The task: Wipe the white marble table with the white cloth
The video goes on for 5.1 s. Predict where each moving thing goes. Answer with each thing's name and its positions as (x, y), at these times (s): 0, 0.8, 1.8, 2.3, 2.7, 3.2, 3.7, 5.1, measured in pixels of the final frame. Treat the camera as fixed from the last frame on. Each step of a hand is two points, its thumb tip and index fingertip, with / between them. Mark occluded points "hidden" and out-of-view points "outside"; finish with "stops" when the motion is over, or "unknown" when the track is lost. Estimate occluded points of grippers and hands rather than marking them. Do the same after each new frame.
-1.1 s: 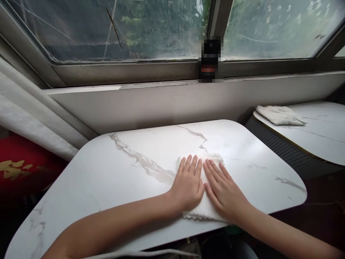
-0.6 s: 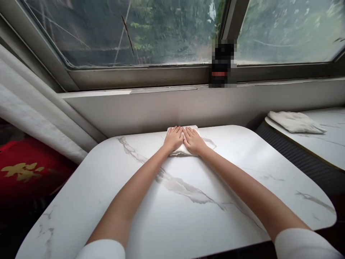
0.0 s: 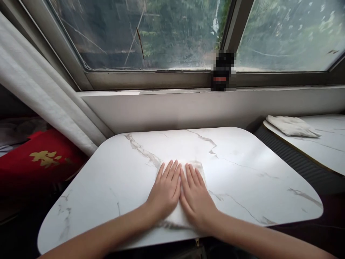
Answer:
folded white cloth: (181, 192) (146, 145) (126, 145) (126, 177) (140, 200) (160, 140) (187, 203) (221, 192)
left hand: (179, 181)/(183, 165) (144, 141)/(147, 135) (125, 139)/(129, 134) (124, 168)/(130, 156) (140, 188)/(145, 170) (158, 134)/(160, 130) (187, 195)/(187, 175) (223, 185)/(219, 167)
right hand: (180, 192)/(179, 170) (142, 146)/(146, 135) (122, 144)/(128, 134) (123, 176)/(128, 158) (139, 198)/(140, 173) (160, 138)/(160, 130) (189, 203)/(183, 178) (224, 185)/(221, 164)

